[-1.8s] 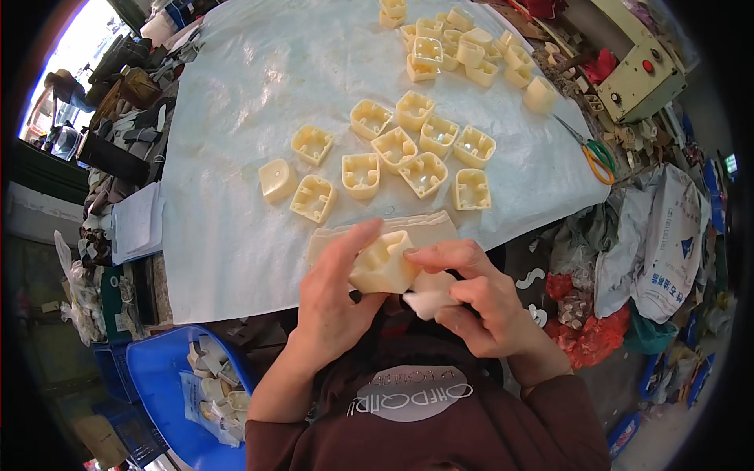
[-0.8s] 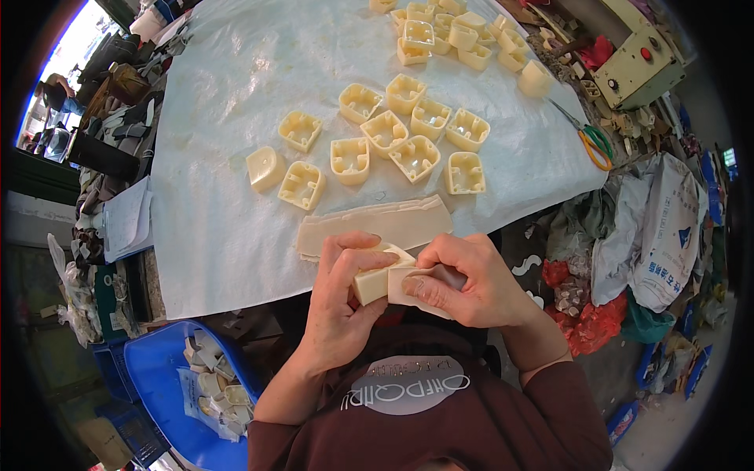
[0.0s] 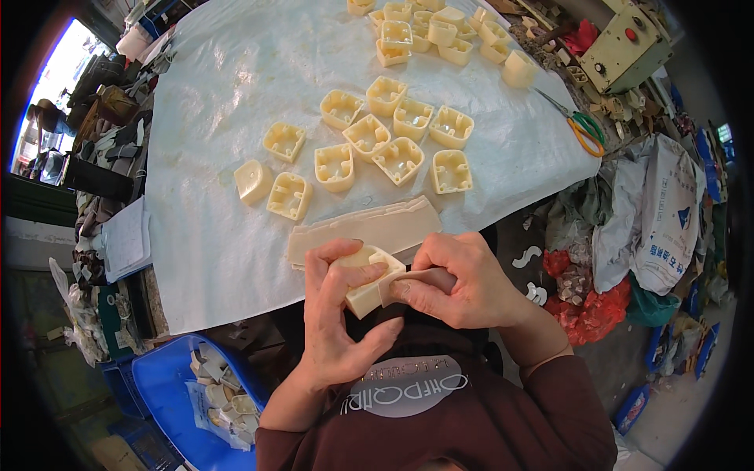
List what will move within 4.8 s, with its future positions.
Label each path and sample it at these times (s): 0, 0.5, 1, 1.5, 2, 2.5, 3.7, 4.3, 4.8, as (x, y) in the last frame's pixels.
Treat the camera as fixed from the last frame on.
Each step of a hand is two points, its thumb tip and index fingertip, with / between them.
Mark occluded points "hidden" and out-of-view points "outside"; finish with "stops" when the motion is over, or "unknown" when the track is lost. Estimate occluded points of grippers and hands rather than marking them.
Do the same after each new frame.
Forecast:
cream plastic heel block: (370, 283) (362, 278) (377, 304) (388, 304) (388, 287) (386, 274) (394, 284) (404, 295) (407, 294)
beige leather strip: (418, 283) (410, 287) (442, 264) (434, 260) (446, 245) (444, 246) (415, 270) (416, 288) (415, 286)
left hand: (387, 311)/(383, 271) (381, 312)/(372, 279) (388, 352)/(378, 323) (399, 355)/(392, 326) (397, 328)/(372, 316) (419, 310)/(379, 252) (423, 312)/(366, 245) (420, 312)/(406, 269) (429, 327)/(399, 261)
right hand: (401, 293)/(426, 278) (376, 384)/(372, 332) (438, 272)/(425, 260) (418, 271)/(394, 259) (428, 263)/(418, 254) (416, 268)/(416, 236) (428, 289)/(436, 273) (423, 309)/(401, 246) (421, 304)/(398, 252)

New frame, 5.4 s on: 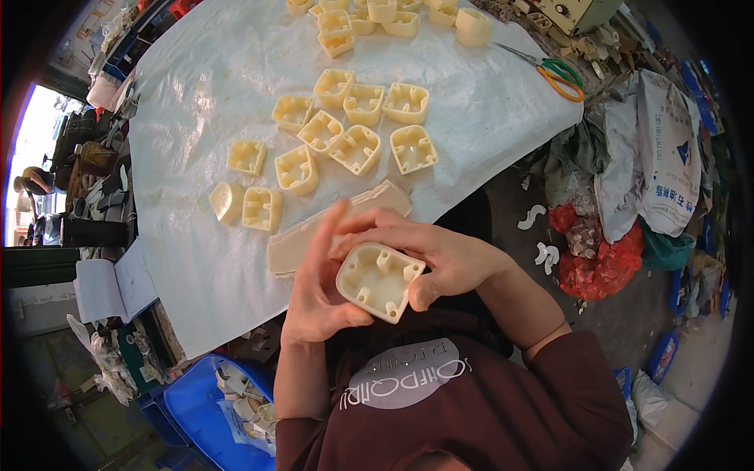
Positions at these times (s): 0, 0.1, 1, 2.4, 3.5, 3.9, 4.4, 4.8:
cream plastic heel block: (379, 281) (383, 285) (358, 263) (353, 275) (363, 285) (349, 274) (365, 276) (363, 240)
beige leather strip: (401, 301) (368, 272) hidden hidden hidden hidden (345, 261) (387, 241)
left hand: (371, 325)/(354, 215) (362, 298)/(341, 202) (360, 327)/(318, 217) (335, 280)/(344, 232) (331, 252)/(329, 207) (316, 259)/(327, 208) (269, 280)/(330, 203) (361, 273)/(329, 210)
right hand: (399, 306)/(346, 234) (394, 297)/(348, 234) (367, 313)/(343, 227) (363, 311)/(347, 241) (362, 263)/(335, 243) (376, 267)/(345, 230) (361, 286)/(347, 245) (370, 288)/(365, 202)

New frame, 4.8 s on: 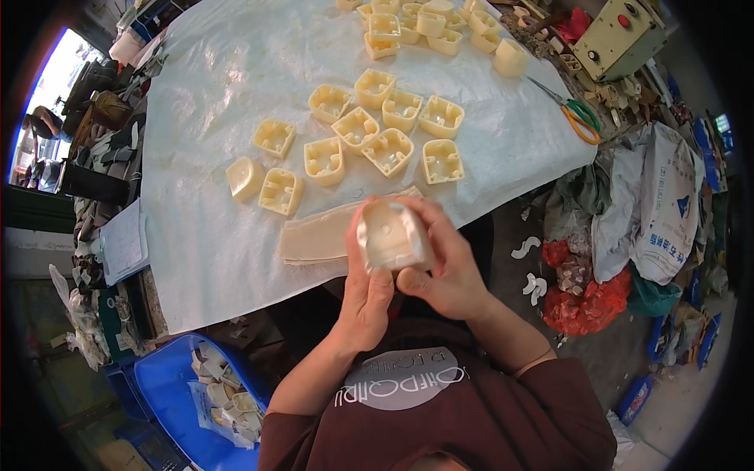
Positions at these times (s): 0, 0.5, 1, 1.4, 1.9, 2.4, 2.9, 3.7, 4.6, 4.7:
cream plastic heel block: (391, 237) (384, 253) (398, 278) (403, 284) (392, 257) (272, 297) (224, 338) (200, 367) hidden hidden
beige leather strip: (415, 241) (405, 247) (401, 259) (415, 294) (387, 241) (277, 302) (225, 338) (198, 368) hidden hidden
beige leather strip: (324, 237) (324, 237) (324, 237) (324, 237) (324, 237) (324, 237) (324, 237) (324, 237) (293, 247) (293, 247)
left hand: (387, 268)/(357, 203) (336, 249)/(369, 207) (403, 291)/(395, 220) (408, 286)/(416, 247) (389, 252)/(383, 226) (295, 302)/(265, 275) (247, 354)/(221, 317) (204, 363)/(181, 360) (201, 376)/(179, 376) (202, 363)/(180, 360)
right hand: (394, 284)/(398, 201) (400, 268)/(386, 213) (421, 245)/(392, 224) (401, 258)/(386, 253) (399, 264)/(384, 213) (383, 241)/(378, 218) (353, 239)/(343, 217) (353, 247)/(341, 229) (342, 246)/(333, 241) (342, 244)/(334, 239)

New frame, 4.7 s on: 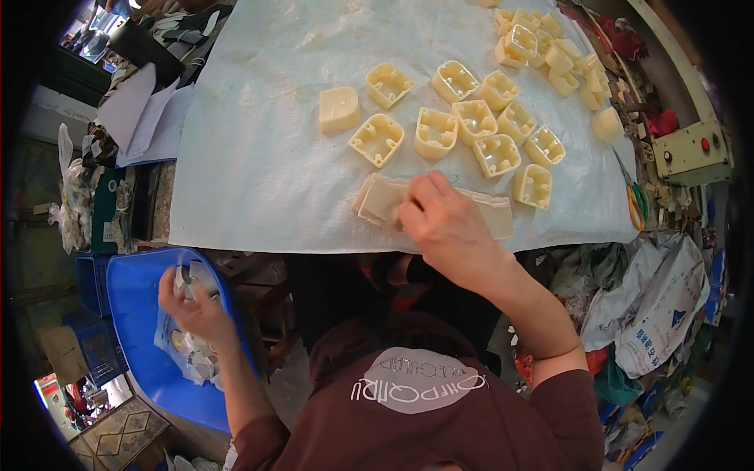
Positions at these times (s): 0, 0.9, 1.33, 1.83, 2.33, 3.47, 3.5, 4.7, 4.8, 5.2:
cream plastic heel block: (377, 139) (377, 139) (380, 140) (324, 104) (442, 253) (457, 258) (454, 258) (467, 292) (467, 293) (464, 269)
beige leather strip: (406, 206) (566, 210) (611, 244) (586, 264) (495, 288) (502, 270) (505, 272) (517, 266) (513, 266) (525, 254)
left hand: (195, 287)/(172, 276) (392, 226)/(406, 201) (355, 160)/(394, 140) (320, 115)/(326, 78) (435, 275)/(451, 247) (458, 289)/(462, 263) (458, 286)/(460, 261) (451, 344)/(448, 316) (455, 340)/(446, 312) (468, 314)/(454, 274)
right hand: (420, 221)/(417, 213) (595, 167)/(579, 154) (636, 235)/(629, 224) (585, 274)/(602, 258) (486, 294)/(500, 279) (483, 279)/(502, 260) (484, 278)/(505, 256) (505, 271)/(483, 251) (502, 268)/(475, 247) (509, 263)/(492, 245)

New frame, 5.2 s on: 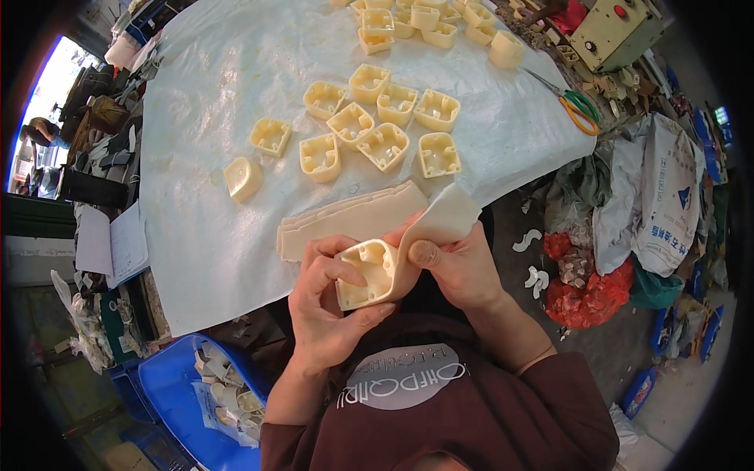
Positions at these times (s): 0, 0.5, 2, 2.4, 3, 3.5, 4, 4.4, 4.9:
cream plastic heel block: (368, 274) (365, 270) (378, 272) (396, 292) (384, 251) (365, 251) (362, 258) (365, 264) (376, 285)
beige leather strip: (426, 233) (420, 231) (394, 257) (401, 287) hidden hidden hidden hidden hidden
left hand: (398, 311)/(362, 282) (405, 303)/(352, 251) (401, 289)/(370, 233) (416, 310)/(387, 266) (391, 311)/(334, 198) (379, 278)/(349, 211) (310, 266)/(338, 203) (329, 259)/(350, 207) (312, 257)/(359, 208)
right hand: (407, 251)/(396, 237) (402, 256)/(392, 233) (404, 296)/(417, 265) (409, 300)/(369, 231) (408, 297)/(361, 212) (381, 260)/(358, 210) (362, 311)/(359, 214) (368, 319)/(356, 230) (379, 240)/(358, 247)

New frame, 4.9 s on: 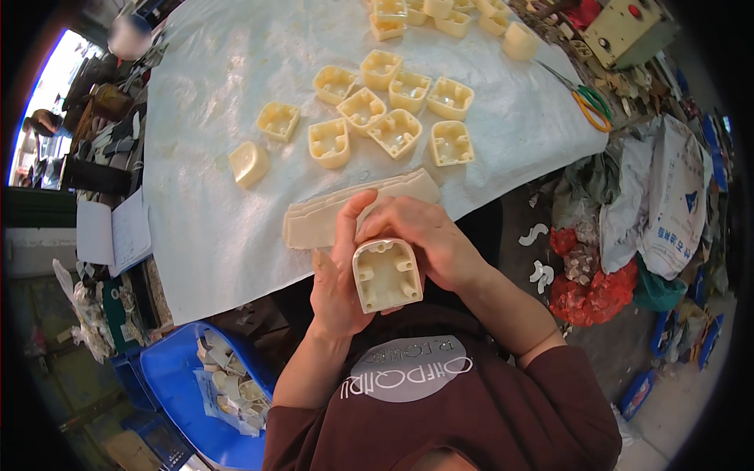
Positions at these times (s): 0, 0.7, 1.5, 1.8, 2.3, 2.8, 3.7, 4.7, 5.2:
cream plastic heel block: (386, 274) (362, 252) (386, 219) (384, 234) (388, 253) (392, 273) (353, 234) (197, 351) hidden
beige leather strip: hidden hidden (411, 220) (407, 229) (379, 231) (406, 285) (342, 220) (199, 351) hidden
left hand: (321, 244)/(370, 194) (339, 229)/(345, 191) (378, 252)/(358, 189) (382, 247)/(372, 194) (402, 272)/(366, 196) (395, 274)/(402, 227) (372, 245)/(324, 194) (181, 362)/(184, 336) (209, 382)/(192, 386)
right hand: (391, 228)/(368, 235) (398, 256)/(365, 211) (390, 262)/(397, 182) (393, 254)/(389, 191) (417, 254)/(388, 215) (389, 254)/(370, 247) (405, 264)/(387, 204) (368, 270)/(360, 255) (352, 245)/(354, 230)

